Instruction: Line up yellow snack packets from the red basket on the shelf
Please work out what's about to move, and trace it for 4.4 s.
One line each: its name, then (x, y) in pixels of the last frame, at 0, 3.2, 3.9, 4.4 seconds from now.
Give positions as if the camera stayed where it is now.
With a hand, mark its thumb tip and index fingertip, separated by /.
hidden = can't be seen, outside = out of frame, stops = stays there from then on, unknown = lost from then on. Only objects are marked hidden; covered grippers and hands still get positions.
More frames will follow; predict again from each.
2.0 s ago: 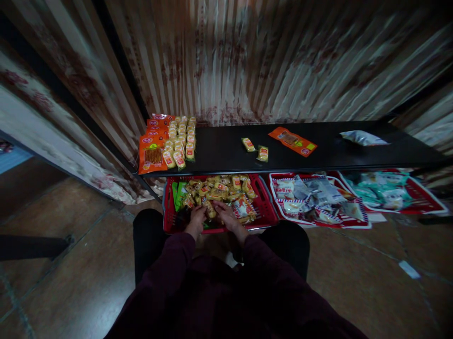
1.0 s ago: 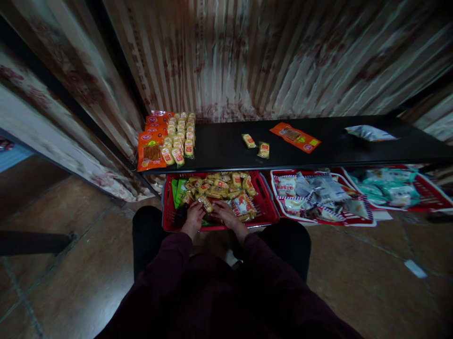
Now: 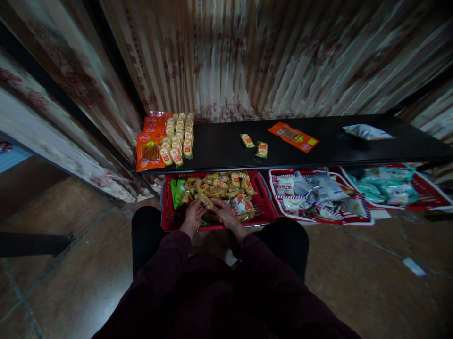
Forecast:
left hand: (200, 201)/(198, 201) (208, 208)/(205, 200) stops

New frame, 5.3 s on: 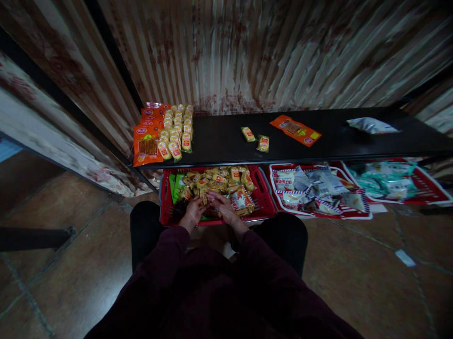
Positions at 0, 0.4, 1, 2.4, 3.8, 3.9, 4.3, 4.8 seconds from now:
yellow snack packet with red label: (203, 196) (205, 195) (207, 195) (205, 183) (194, 158) (194, 156) (192, 150) (189, 148)
left hand: (204, 199)/(202, 196) (204, 199)/(202, 195) (206, 200)/(202, 197) (203, 192)/(200, 188) (191, 170)/(191, 165) unknown
right hand: (212, 199)/(208, 194) (210, 199)/(209, 194) (209, 201)/(210, 190) (208, 191)/(207, 184) (197, 167)/(197, 156) (197, 166)/(197, 155) (195, 161)/(195, 150) (194, 156)/(193, 146)

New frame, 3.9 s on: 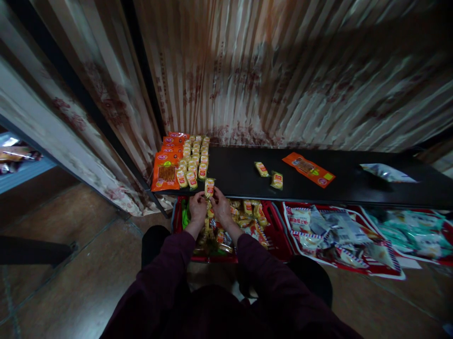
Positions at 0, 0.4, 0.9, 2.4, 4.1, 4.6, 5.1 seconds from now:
yellow snack packet with red label: (210, 187) (208, 181) (204, 179) stops
right hand: (211, 198)/(212, 187) (210, 192)/(210, 181) (208, 187)/(208, 177) (207, 185)/(207, 178) (215, 194)/(210, 187) (228, 215)/(223, 207) (231, 218)/(230, 214)

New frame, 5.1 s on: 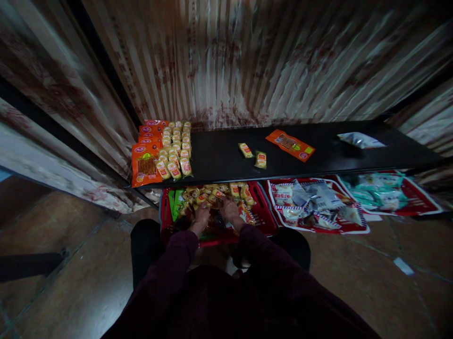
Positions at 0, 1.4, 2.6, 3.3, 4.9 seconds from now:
left hand: (211, 208)/(209, 204) (205, 208)/(204, 208) (207, 212)/(203, 208) (205, 215)/(204, 212) unknown
right hand: (220, 202)/(219, 198) (221, 216)/(214, 207) (219, 218)/(213, 210) (216, 217)/(215, 212) (219, 211)/(216, 206)

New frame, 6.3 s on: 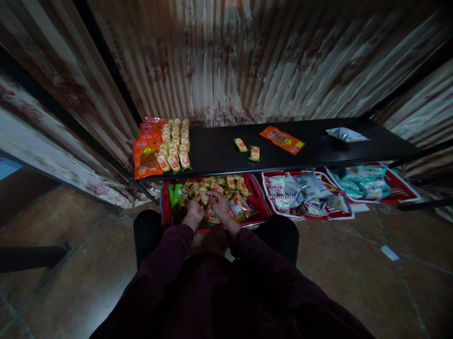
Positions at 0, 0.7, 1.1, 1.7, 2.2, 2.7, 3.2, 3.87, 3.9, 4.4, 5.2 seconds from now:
yellow snack packet with red label: (205, 199) (203, 199) (203, 196) (206, 191) (204, 188) (199, 183) (194, 173) (187, 164) (187, 164) (185, 161) (185, 160)
left hand: (203, 196)/(202, 192) (201, 195)/(200, 192) (201, 195)/(200, 193) (205, 194)/(201, 191) (202, 191)/(199, 190) (197, 186)/(194, 185) (190, 180)/(191, 176) (187, 175)/(185, 167) stops
right hand: (212, 198)/(206, 195) (210, 198)/(204, 194) (205, 197)/(203, 193) (206, 198)/(205, 194) (206, 195)/(205, 188) (203, 190)/(202, 183) (197, 180)/(196, 174) (191, 171)/(190, 165) (191, 171)/(190, 164) (190, 169)/(189, 163) (190, 168)/(190, 157)

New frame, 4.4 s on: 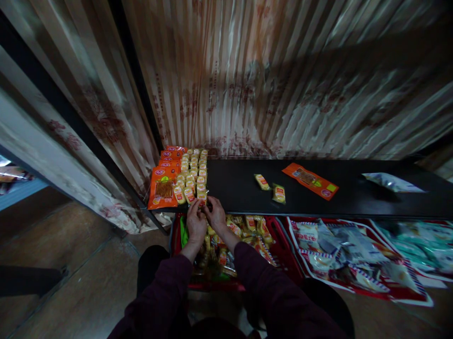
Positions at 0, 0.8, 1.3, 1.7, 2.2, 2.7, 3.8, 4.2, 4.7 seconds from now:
yellow snack packet with red label: (202, 197) (202, 195) (201, 194) (200, 194) (199, 193) (201, 190) (202, 188) stops
left hand: (203, 214)/(203, 202) (200, 214)/(202, 200) (196, 216)/(199, 201) (189, 205)/(184, 193) (189, 199)/(182, 187) (190, 197)/(184, 184) (193, 190)/(187, 180) stops
right hand: (206, 206)/(205, 198) (206, 204)/(207, 192) (201, 204)/(203, 191) (198, 202)/(205, 188) (195, 199)/(206, 185) (197, 195)/(208, 185) (200, 190)/(209, 183) stops

